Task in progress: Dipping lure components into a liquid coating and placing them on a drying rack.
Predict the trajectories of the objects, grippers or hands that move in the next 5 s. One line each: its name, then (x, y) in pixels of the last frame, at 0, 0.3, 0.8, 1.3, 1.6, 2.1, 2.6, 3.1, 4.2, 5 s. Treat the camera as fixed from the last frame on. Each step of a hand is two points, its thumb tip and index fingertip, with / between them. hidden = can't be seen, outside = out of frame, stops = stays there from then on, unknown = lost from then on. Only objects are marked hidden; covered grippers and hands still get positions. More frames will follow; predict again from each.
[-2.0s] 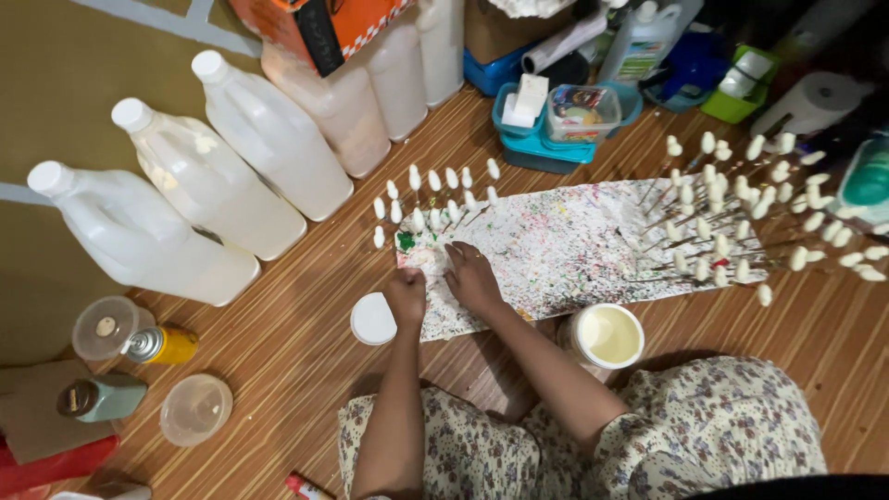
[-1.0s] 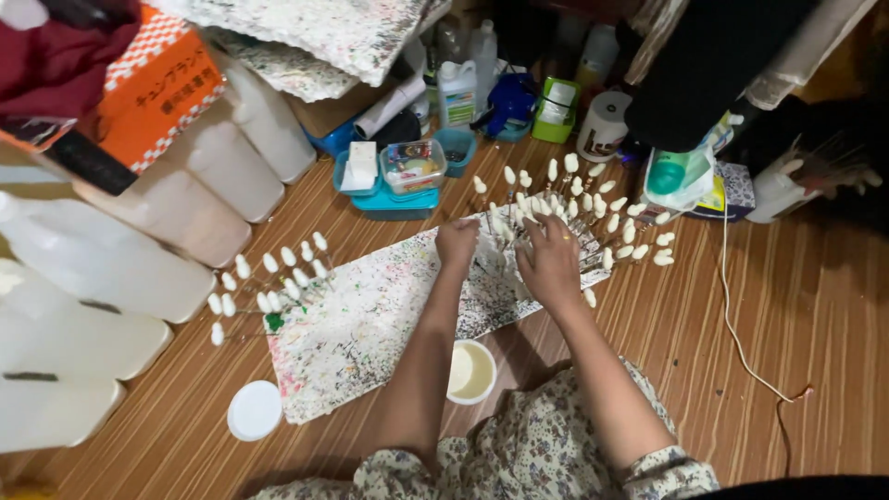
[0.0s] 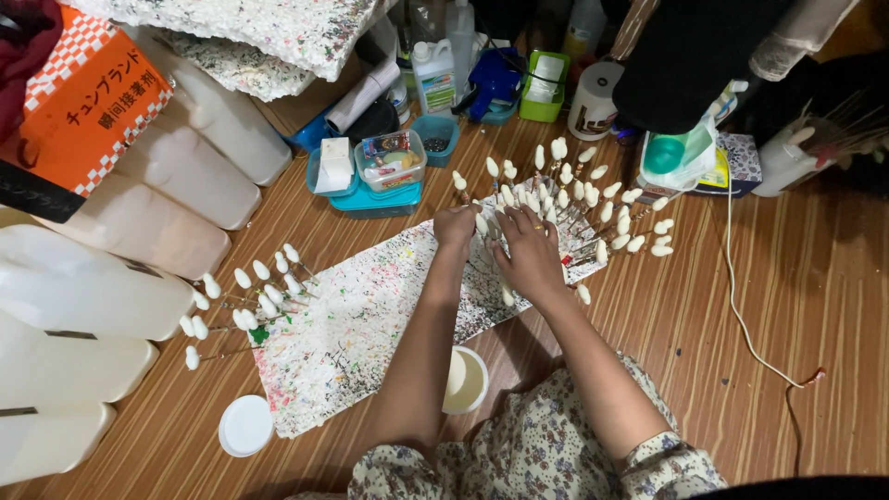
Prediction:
white lure body on a thin stick: (474, 208) (473, 194) (408, 232) (428, 350) (448, 373) (450, 374) (456, 375) hidden (452, 393) (454, 390)
left hand: (479, 207)/(475, 208) (475, 196)/(474, 200) (420, 229)/(416, 232) (431, 353)/(427, 350) (435, 389)/(432, 381) (429, 402)/(423, 387) (438, 385)/(442, 382) (457, 365)/(460, 372) (431, 437)/(427, 423) (437, 441)/(436, 421)
right hand: (495, 247)/(498, 215) (497, 249)/(501, 217) (499, 277)/(496, 252) (495, 353)/(492, 330) (489, 362)/(490, 337) (487, 364)/(483, 338) (483, 365)/(478, 344) (488, 361)/(477, 346) stops

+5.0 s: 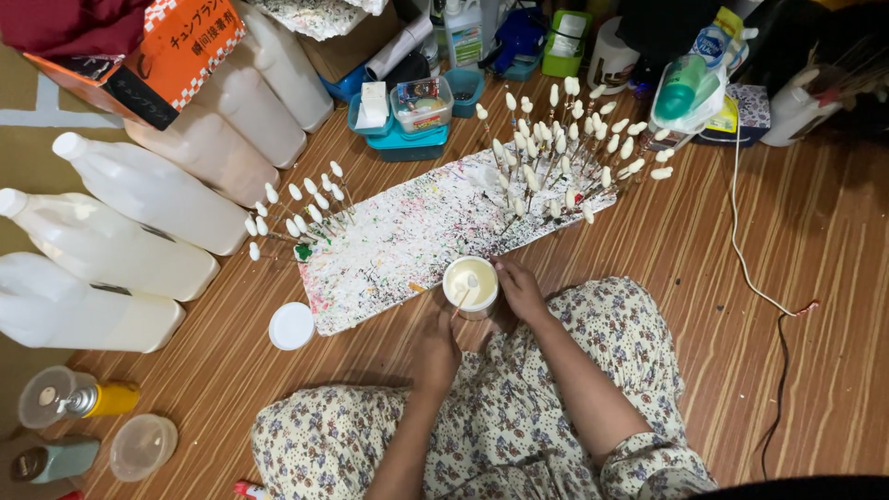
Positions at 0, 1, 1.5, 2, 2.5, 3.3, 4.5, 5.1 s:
left hand: (451, 330)/(451, 314) (457, 325)/(462, 309) (452, 325)/(454, 300) (453, 326)/(458, 307) (455, 325)/(461, 307) (452, 324)/(457, 306) (452, 323)/(456, 303) (450, 313)/(455, 297)

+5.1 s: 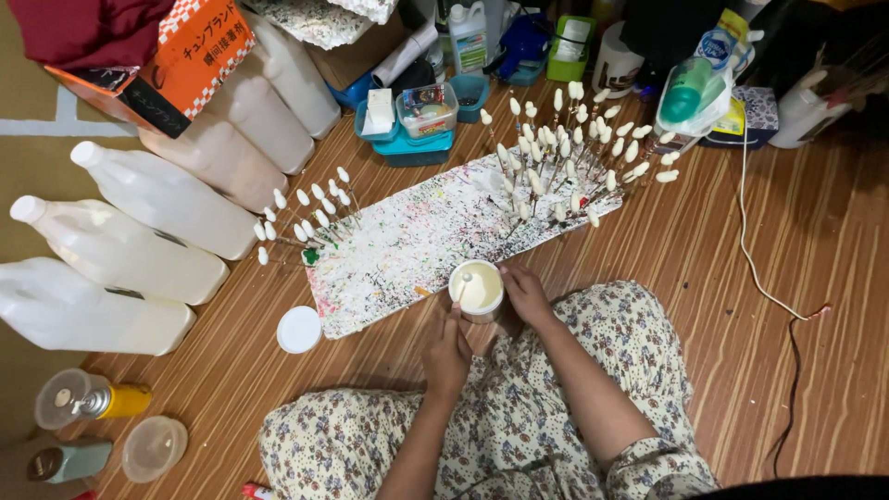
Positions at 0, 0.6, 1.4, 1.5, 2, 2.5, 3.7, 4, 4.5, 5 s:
left hand: (454, 322)/(458, 305) (455, 330)/(459, 309) (458, 332)/(463, 316) (453, 328)/(458, 310) (456, 331)/(463, 311) (453, 330)/(456, 308) (453, 332)/(454, 311) (454, 329)/(457, 301) (447, 333)/(449, 322) (453, 332)/(457, 314)

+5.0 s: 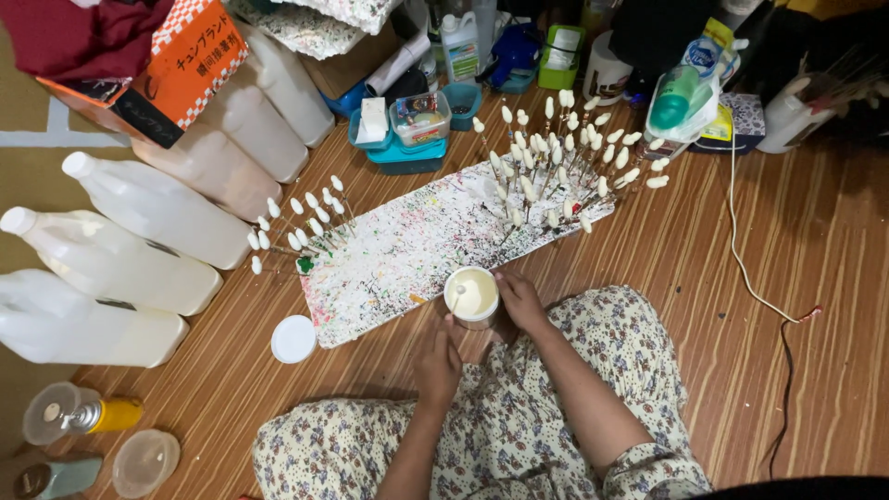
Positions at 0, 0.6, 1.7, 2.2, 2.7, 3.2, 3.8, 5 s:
white lure body on a thin stick: (457, 296) (455, 295) (459, 296) (460, 295) (468, 296) (463, 282) (477, 294) (460, 325)
left hand: (447, 337)/(451, 319) (445, 335)/(451, 331) (451, 340)/(451, 322) (450, 338)/(453, 332) (452, 343)/(451, 317) (453, 313)/(449, 298) (454, 310)/(460, 303) (457, 320)/(457, 318)

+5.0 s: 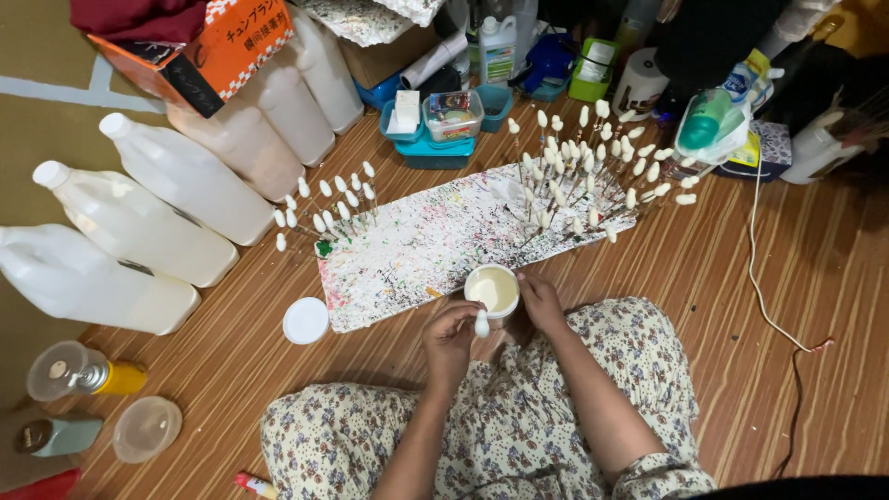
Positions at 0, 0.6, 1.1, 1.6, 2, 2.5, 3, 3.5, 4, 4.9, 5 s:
white lure body on a thin stick: (481, 321) (310, 292) (312, 270) (315, 264) (318, 260) (317, 254) (320, 253) (320, 252) hidden hidden hidden
left hand: (478, 316)/(480, 313) (327, 296)/(321, 291) (316, 274)/(319, 273) (320, 266)/(319, 262) (323, 264)/(321, 256) (324, 260)/(321, 254) (327, 261)/(322, 253) (339, 266)/(335, 268) (419, 246)/(418, 241) (639, 218)/(639, 210) (654, 215)/(651, 205)
right hand: (523, 276)/(514, 276) (425, 286)/(421, 266) (371, 288)/(371, 270) (366, 293)/(365, 270) (367, 295)/(367, 271) (369, 295)/(368, 271) (370, 296)/(368, 271) (376, 282)/(373, 254) (473, 246)/(470, 221) (654, 232)/(668, 217) (653, 232)/(672, 217)

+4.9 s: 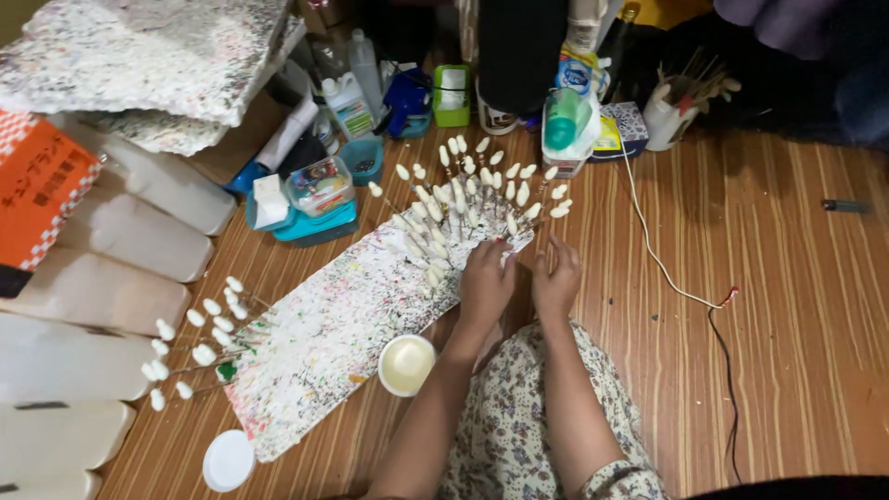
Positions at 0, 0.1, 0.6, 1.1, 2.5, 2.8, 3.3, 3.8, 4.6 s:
left hand: (512, 257)/(510, 249) (529, 245)/(523, 236) (554, 227)/(552, 211) (564, 212)/(554, 200) (385, 399)/(381, 375) (386, 384)/(387, 374) (390, 391)/(391, 388) (412, 364)/(415, 368) (417, 363)/(422, 368)
right hand: (540, 256)/(548, 238) (540, 254)/(552, 235) (538, 249)/(559, 227) (546, 255)/(564, 234) (428, 353)/(427, 328) (430, 350)/(428, 329) stops

